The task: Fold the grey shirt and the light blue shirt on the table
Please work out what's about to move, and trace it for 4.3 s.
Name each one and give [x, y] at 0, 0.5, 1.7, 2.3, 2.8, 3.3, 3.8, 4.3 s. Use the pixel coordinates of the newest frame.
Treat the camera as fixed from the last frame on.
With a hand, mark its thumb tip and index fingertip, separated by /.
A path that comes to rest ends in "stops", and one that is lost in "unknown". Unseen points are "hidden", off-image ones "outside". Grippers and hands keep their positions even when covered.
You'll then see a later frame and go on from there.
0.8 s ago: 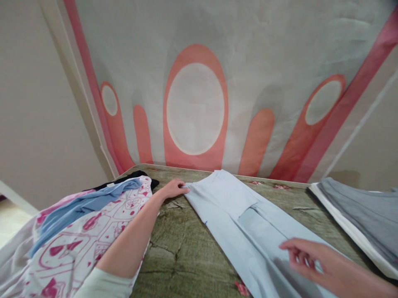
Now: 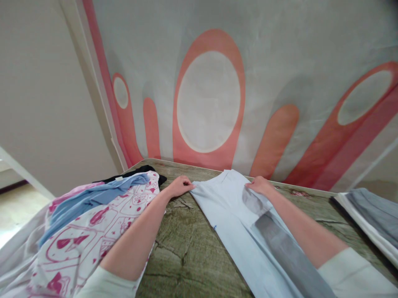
light blue shirt: [254, 232] [255, 233] [294, 268] [304, 275] [308, 285] [312, 295] [313, 292] outside
left hand: [195, 186]/[191, 190] [192, 186]/[187, 189] [228, 201]/[226, 188] [240, 220]/[235, 201] [243, 218]/[241, 204] [246, 217]/[245, 201] [254, 213]/[256, 203] [247, 205]/[248, 198]
right hand: [247, 185]/[252, 187] [247, 180]/[247, 181] [278, 231]/[271, 210] [279, 250]/[269, 238] outside/[321, 290] outside outside unknown

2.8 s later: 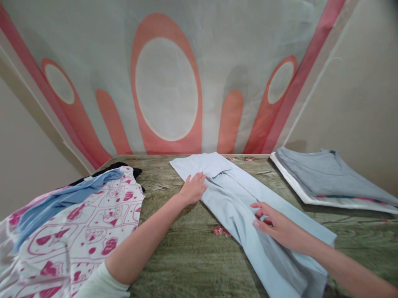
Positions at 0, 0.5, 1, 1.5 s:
left hand: [207, 185]/[206, 177] [210, 184]/[209, 174] [214, 180]/[217, 173] [210, 176]/[211, 171]
right hand: [254, 222]/[249, 210] [290, 251]/[274, 231] [296, 270]/[273, 244] [325, 290]/[286, 265]

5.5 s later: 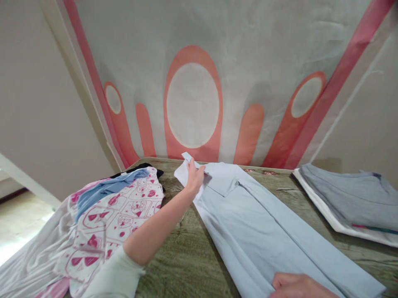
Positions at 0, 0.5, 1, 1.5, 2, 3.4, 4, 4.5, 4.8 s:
light blue shirt: hidden [261, 226] [253, 225] [251, 221] [240, 225] [244, 216] [243, 215] [246, 214] [246, 213]

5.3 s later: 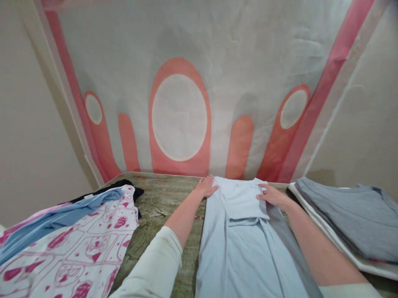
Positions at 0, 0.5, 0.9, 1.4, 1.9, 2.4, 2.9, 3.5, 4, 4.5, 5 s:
light blue shirt: [245, 243] [246, 258] [249, 274] [246, 270] [235, 265] [240, 285] [235, 277] [237, 286] stops
left hand: [219, 186]/[215, 178] [240, 222]/[238, 206] [233, 261]/[225, 251] [223, 247]/[222, 233] [213, 235]/[209, 213] [186, 244]/[190, 232] [197, 220]/[202, 211] [196, 220]/[200, 211] [199, 230]/[204, 218] outside/[210, 273] [217, 233]/[220, 214]
right hand: [257, 196]/[257, 186] [261, 195]/[257, 185] [241, 229]/[239, 232] [249, 206]/[247, 201] [248, 197]/[247, 192] [225, 253]/[213, 244] outside outside outside [215, 239]/[212, 219] [243, 205]/[239, 195]

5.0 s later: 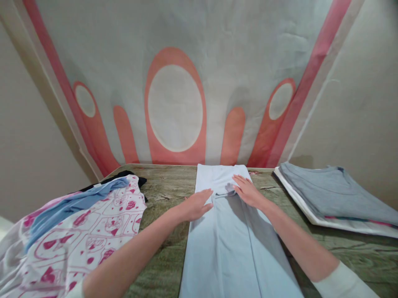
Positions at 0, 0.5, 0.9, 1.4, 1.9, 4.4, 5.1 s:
light blue shirt: [229, 230] [227, 214] [225, 207] [223, 206] [225, 206] [231, 211] [231, 213]
left hand: [214, 207]/[216, 193] [219, 188]/[219, 183] [206, 168]/[208, 166] [211, 171]/[209, 166] [207, 168]/[207, 164] [237, 195]/[237, 197] [235, 196]/[234, 197]
right hand: [234, 186]/[231, 178] [242, 186]/[242, 189] [236, 170]/[239, 166] [236, 168]/[232, 167] [240, 174]/[238, 175] [239, 189]/[241, 193] [240, 189]/[240, 190]

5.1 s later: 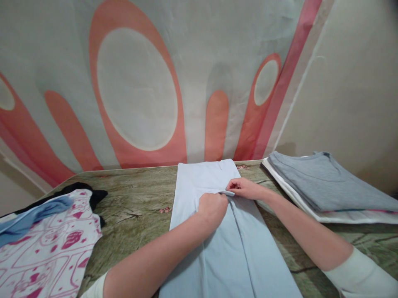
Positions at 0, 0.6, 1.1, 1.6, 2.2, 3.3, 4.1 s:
light blue shirt: [220, 232] [219, 229] [217, 229] [217, 224] [217, 230] [215, 229] [213, 233]
left hand: [223, 203]/[222, 203] [215, 186]/[211, 186] [202, 182]/[203, 180] [199, 183]/[198, 174] [191, 179]/[189, 173] unknown
right hand: [229, 192]/[228, 193] [228, 199]/[224, 191] [232, 186]/[227, 186] [228, 174]/[228, 170] [225, 173]/[222, 168] [201, 201]/[198, 202] [196, 223]/[192, 201]

